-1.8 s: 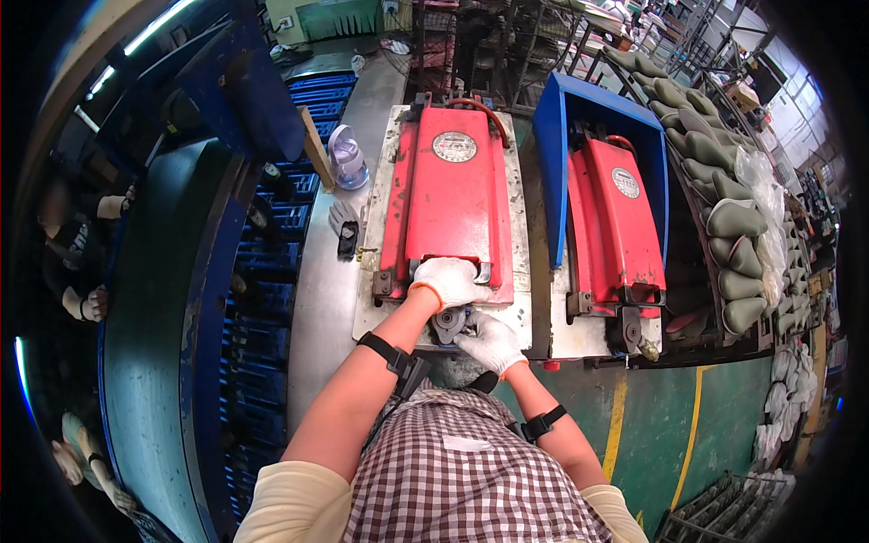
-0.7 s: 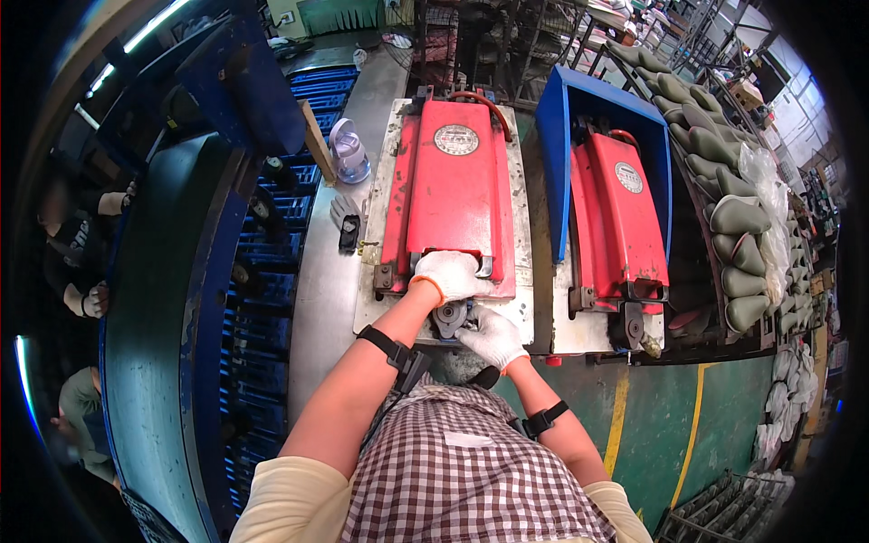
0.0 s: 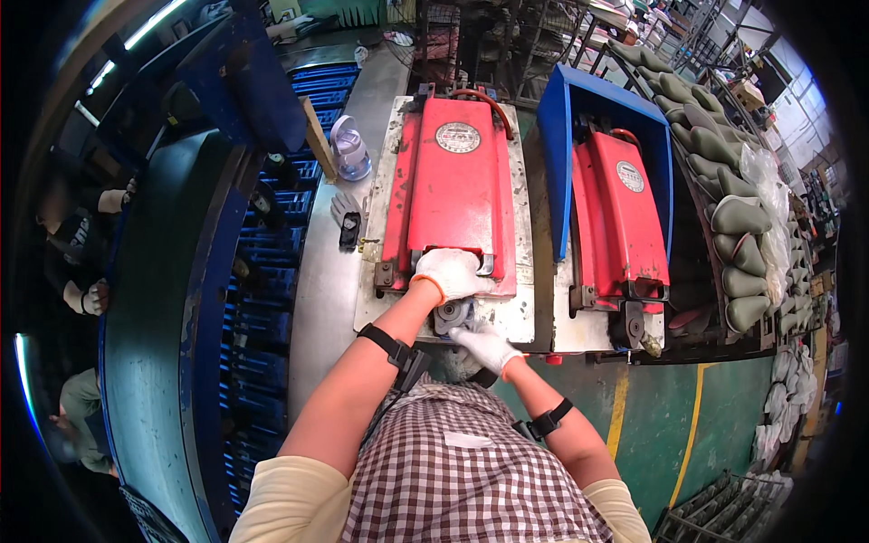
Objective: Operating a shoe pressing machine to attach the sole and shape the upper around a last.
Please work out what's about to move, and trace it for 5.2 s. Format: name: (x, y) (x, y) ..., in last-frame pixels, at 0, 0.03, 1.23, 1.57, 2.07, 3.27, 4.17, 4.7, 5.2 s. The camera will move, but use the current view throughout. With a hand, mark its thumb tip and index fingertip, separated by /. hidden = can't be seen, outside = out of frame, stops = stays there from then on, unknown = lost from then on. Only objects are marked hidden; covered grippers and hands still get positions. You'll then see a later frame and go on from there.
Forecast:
red press lid with metal handle: (455, 193) (454, 193) (489, 89) (456, 104) stops
silver cam latch with taped lever: (454, 318) (453, 318) (425, 331) stops
black leather shoe on green last: hidden hidden (452, 184) (449, 201) (382, 297) (363, 315) (343, 300) (293, 328) (243, 281)
left hand: (499, 288)/(464, 278) (498, 288)/(464, 278) (464, 113)/(454, 57) (397, 203)/(396, 156) (334, 253)/(377, 252) (303, 278)/(319, 274) (296, 337)/(347, 304) (280, 336)/(285, 332) (248, 299)/(228, 301)
right hand: (450, 331)/(458, 339) (446, 332)/(452, 348) (435, 233)/(456, 203) (469, 205)/(483, 186) (451, 302)/(421, 287) (414, 334)/(377, 344) (406, 302)/(371, 318) (430, 309)/(431, 290) (443, 307)/(444, 294)

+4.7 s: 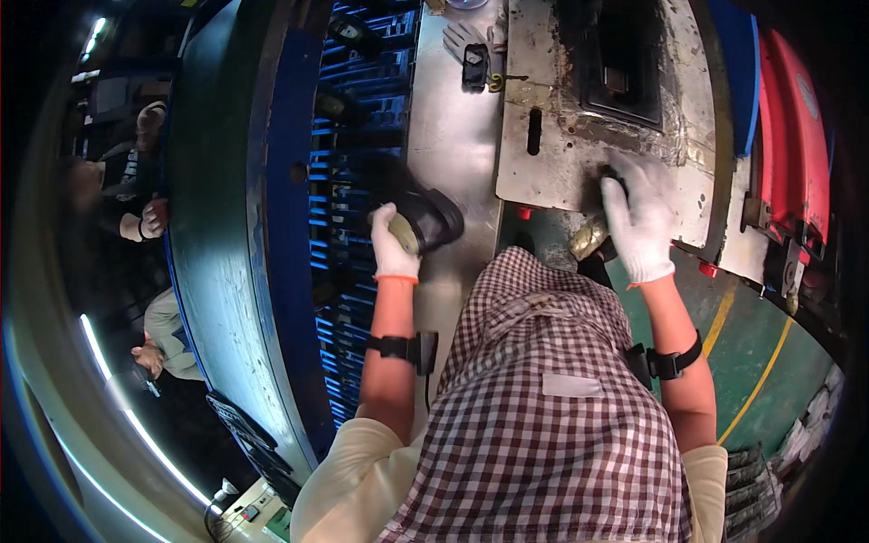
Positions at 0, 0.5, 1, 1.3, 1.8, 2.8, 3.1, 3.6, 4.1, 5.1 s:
red press lid with metal handle: hidden hidden hidden hidden hidden hidden hidden outside outside (596, 25)
silver cam latch with taped lever: (597, 228) (597, 228) (597, 228) (597, 228) (597, 228) (597, 228) (597, 228) (597, 228) (597, 228) (594, 200)
black leather shoe on green last: (414, 210) (333, 145) (298, 141) stops
black leather shoe on green last: (330, 288) (336, 282) (339, 279) (338, 278) (381, 278) (629, 16) (625, 10) (614, 52) hidden hidden
left hand: (389, 204)/(395, 197) (345, 160)/(320, 167) (347, 267)/(332, 277) (313, 280)/(325, 275) (368, 285)/(376, 280) (594, 42)/outside unknown
right hand: (606, 183)/(610, 158) (619, 182)/(621, 164) (629, 179)/(626, 161) (634, 176)/(630, 158) (633, 183)/(632, 165) (587, 60)/(610, 32) (578, 63)/(606, 33) (590, 71)/(609, 30) (600, 76)/(614, 64) (560, 222)/(536, 215)

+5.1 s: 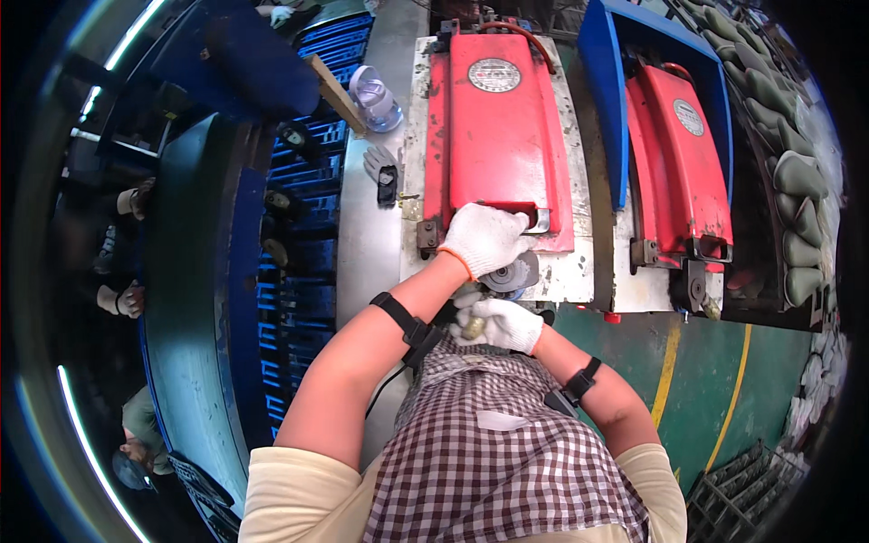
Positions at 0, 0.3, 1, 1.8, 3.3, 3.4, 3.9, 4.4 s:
red press lid with metal handle: (496, 143) (492, 138) (469, 135) stops
red press lid with black handle: (683, 166) (683, 166) (683, 166) (764, 132) (694, 64) stops
silver cam latch with taped lever: (500, 282) (508, 283) (471, 262) stops
dark cam latch with taped lever: (698, 289) (698, 289) (684, 289) hidden (673, 301) stops
black leather shoe on green last: hidden hidden hidden hidden (429, 300) (416, 302) (397, 304) (366, 287)
left hand: (531, 242)/(507, 232) (527, 243)/(501, 234) (629, 257)/(640, 228) (759, 182)/(773, 159) (340, 226)/(365, 210) (330, 232)/(362, 226) (315, 249)/(343, 242) (312, 275)/(364, 258)
right hand: (478, 305)/(459, 303) (566, 296)/(550, 303) (694, 293)/(701, 297) (657, 196)/(683, 175) (479, 311)/(437, 334) (470, 313)/(425, 328) (442, 311)/(403, 324) (411, 287)/(396, 293)

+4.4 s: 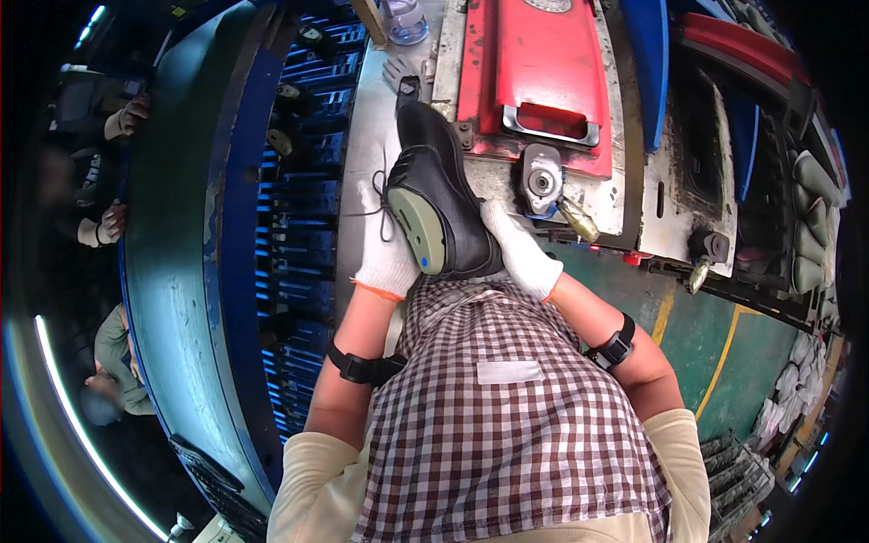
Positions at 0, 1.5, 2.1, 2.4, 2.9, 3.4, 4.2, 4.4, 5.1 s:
red press lid with black handle: (754, 57) (754, 57) (754, 57) (754, 57) (754, 57) (754, 57) (754, 57) (754, 57) (733, 43)
black leather shoe on green last: (439, 193) (340, 227) (276, 184) (283, 180) (283, 180) (283, 180) hidden hidden hidden
black leather shoe on green last: hidden (281, 315) (273, 303) (269, 298) (279, 314) (328, 281) (623, 155) (653, 130) (636, 113)
left hand: (362, 179)/(419, 168) (327, 223)/(327, 225) (285, 185)/(255, 198) (281, 274)/(261, 290) (262, 318)/(271, 314) (320, 318)/(338, 291) (602, 118)/(583, 110) (649, 85)/(626, 78) unknown
right hand: (491, 197)/(457, 209) (581, 197)/(581, 182) (587, 211)/(585, 202) (597, 215)/(594, 206) (606, 210)/(605, 202) (588, 205)/(587, 199) (598, 221)/(614, 177) (637, 164)/(656, 140) (619, 143)/(630, 114)

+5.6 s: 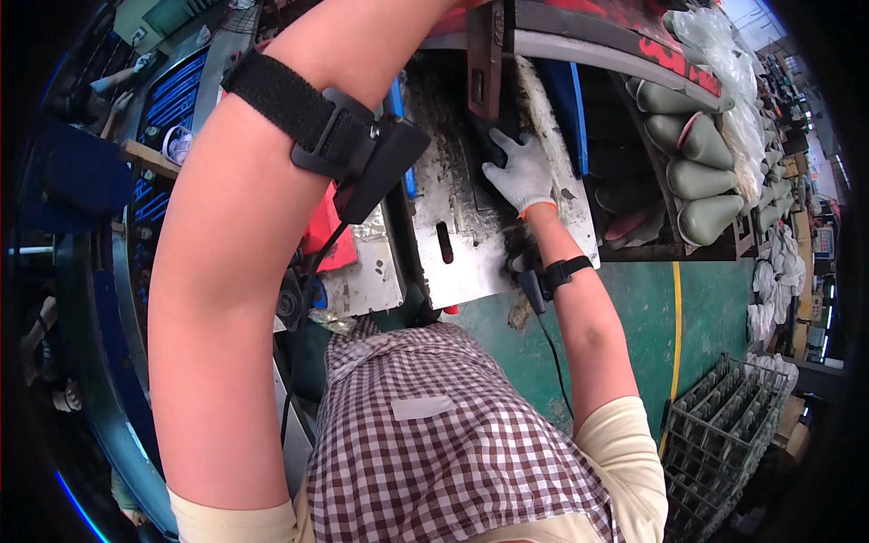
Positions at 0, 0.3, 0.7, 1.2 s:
red press lid with black handle: (584, 30) (586, 84) (520, 103) (486, 120)
black leather shoe on green last: (500, 143) (508, 169) hidden hidden
left hand: outside (613, 33)/(613, 13) (559, 197)/(578, 166) (498, 238)/(514, 225)
right hand: (489, 165)/(496, 130) (496, 180)/(517, 144) (575, 259)/(578, 253) (554, 306)/(528, 307)

